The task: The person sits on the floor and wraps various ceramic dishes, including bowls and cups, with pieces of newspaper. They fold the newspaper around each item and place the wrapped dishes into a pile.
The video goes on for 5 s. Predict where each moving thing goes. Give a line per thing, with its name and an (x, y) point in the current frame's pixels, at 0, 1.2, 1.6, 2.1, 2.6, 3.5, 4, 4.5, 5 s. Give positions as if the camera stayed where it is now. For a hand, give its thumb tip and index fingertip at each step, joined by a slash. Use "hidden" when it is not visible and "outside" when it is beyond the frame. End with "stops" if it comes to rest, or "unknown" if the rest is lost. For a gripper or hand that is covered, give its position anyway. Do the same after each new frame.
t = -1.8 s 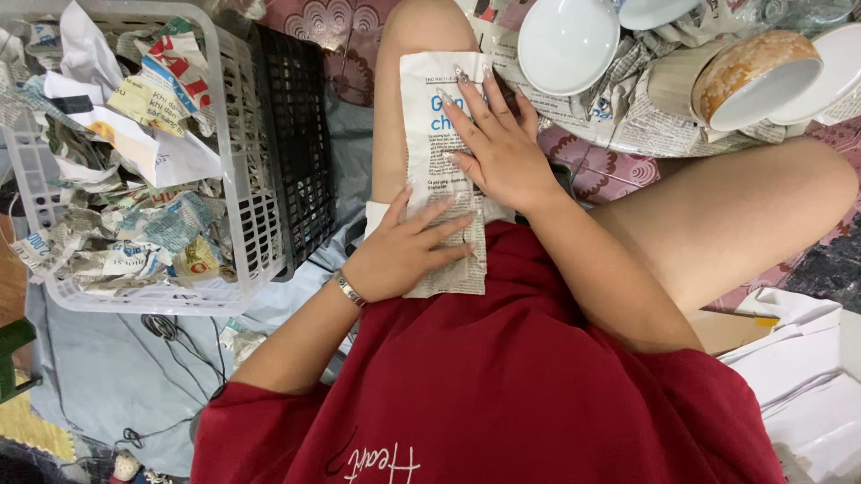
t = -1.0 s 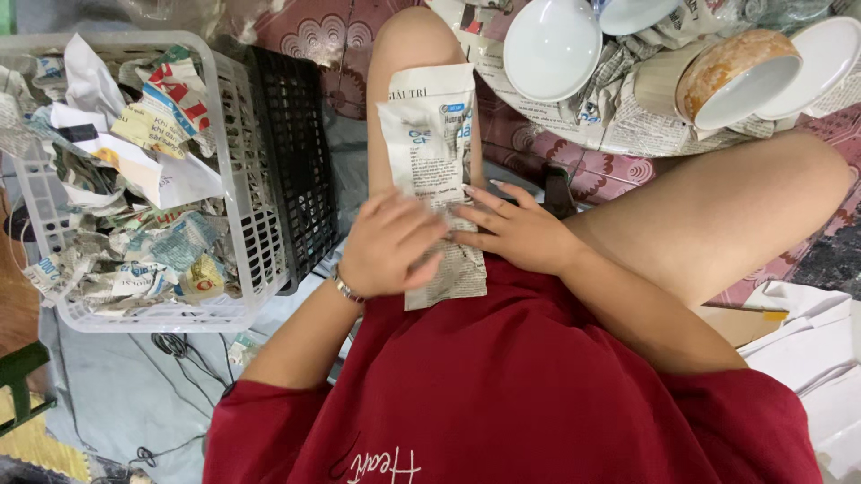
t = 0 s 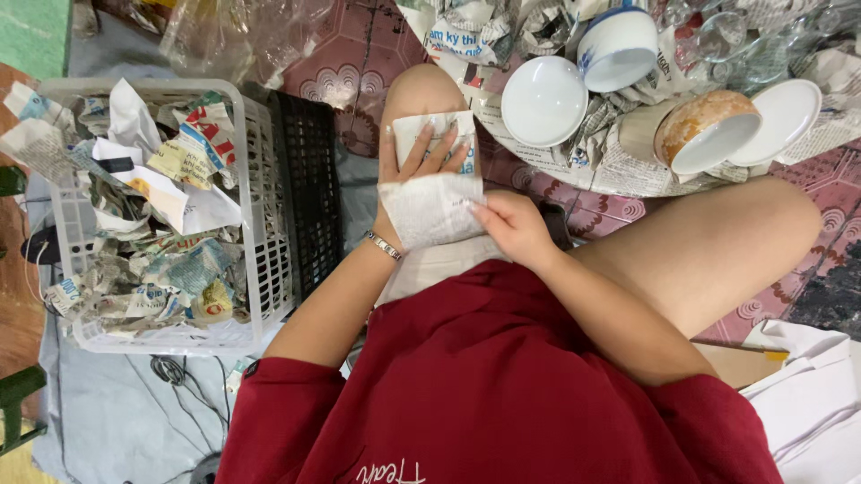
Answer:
printed newspaper sheet: (433, 186) (430, 174) (442, 178) (510, 222) (509, 226) (513, 244) (517, 240) (502, 229) (629, 154)
orange mottled bowl nested in a beige cup: (698, 132) (698, 132) (698, 132) (698, 132) (698, 132) (698, 132) (698, 132) (698, 132) (719, 150)
left hand: (470, 194)/(465, 148) (439, 209)/(417, 157) (457, 228)/(438, 172) (499, 255)/(520, 246) (496, 257)/(505, 236) (506, 244)/(493, 200) (510, 253)/(506, 245) (494, 255)/(501, 241) (606, 165)/(605, 170)
right hand: (473, 210)/(478, 214) (464, 189)/(480, 191) (476, 210)/(474, 218) (534, 231)/(523, 208) (528, 228)/(529, 216) (537, 237)/(535, 226) (544, 228)/(546, 222) (648, 176)/(784, 149) (657, 157)/(775, 139)

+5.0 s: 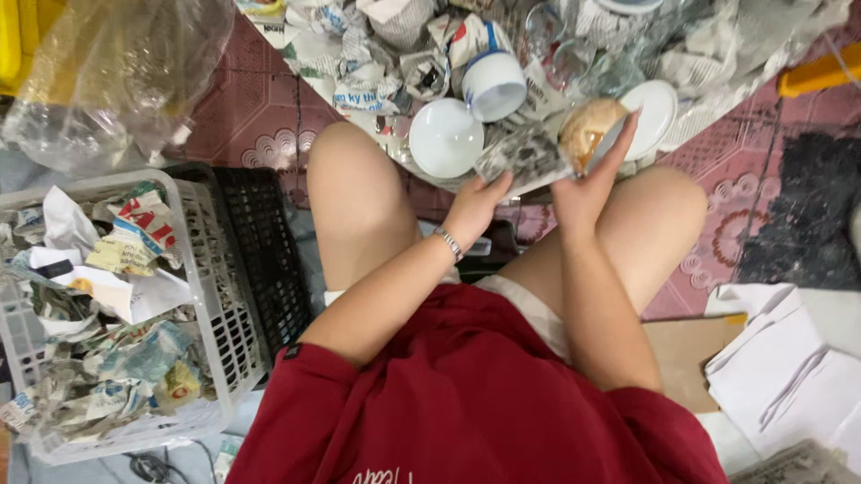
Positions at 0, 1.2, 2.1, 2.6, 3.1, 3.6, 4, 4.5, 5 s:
printed newspaper sheet: (522, 159) (505, 150) (511, 145) (507, 143) (514, 141) hidden hidden hidden hidden
orange mottled bowl nested in a beige cup: (592, 136) (568, 116) (599, 123) (574, 126) (575, 125) (558, 129) stops
newspaper-wrapped item with red lettering: hidden hidden hidden hidden outside outside outside outside (500, 161)
left hand: (507, 173)/(513, 176) (495, 197)/(516, 160) (501, 187)/(522, 153) (495, 187)/(509, 154) (412, 226)/(414, 195) (383, 220)/(380, 193) (378, 210)/(371, 179) (373, 208)/(372, 180) (393, 226)/(394, 202)
right hand: (548, 155)/(634, 115) (528, 151)/(611, 99) (554, 148)/(647, 116) (539, 158)/(617, 109) (538, 167)/(613, 114) (586, 165)/(628, 122) (466, 38)/outside (467, 10)/outside (500, 203)/(526, 132)

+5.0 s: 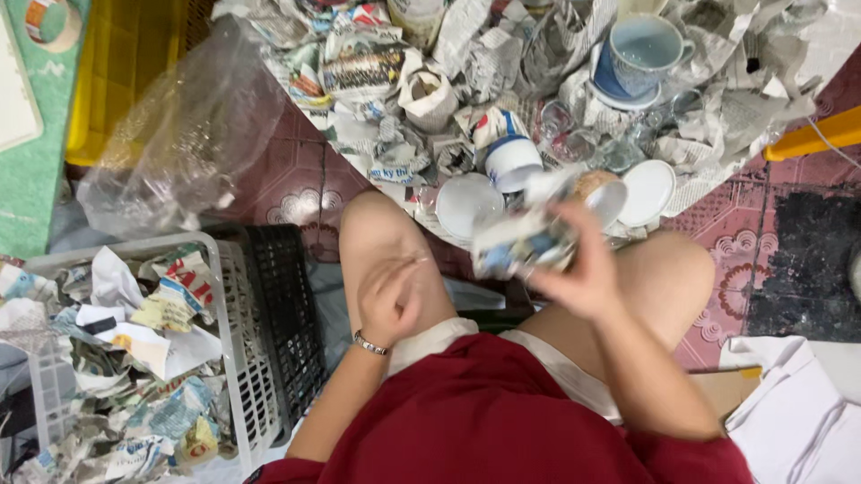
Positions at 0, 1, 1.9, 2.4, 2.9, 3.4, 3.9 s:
newspaper-wrapped item with red lettering: (527, 234) (465, 308) (517, 289) (521, 291) (511, 291) (525, 294) (513, 293)
left hand: (419, 285)/(421, 262) (422, 310)/(439, 284) (478, 332)/(468, 308) (502, 340)/(503, 323) (493, 336)/(490, 334) (480, 358)/(492, 352) (484, 334)/(472, 310)
right hand: (526, 270)/(552, 209) (508, 345)/(543, 320) (547, 297)/(511, 278) (551, 297)/(504, 278) (539, 298)/(499, 280) (563, 284)/(520, 264) (548, 322)/(524, 286)

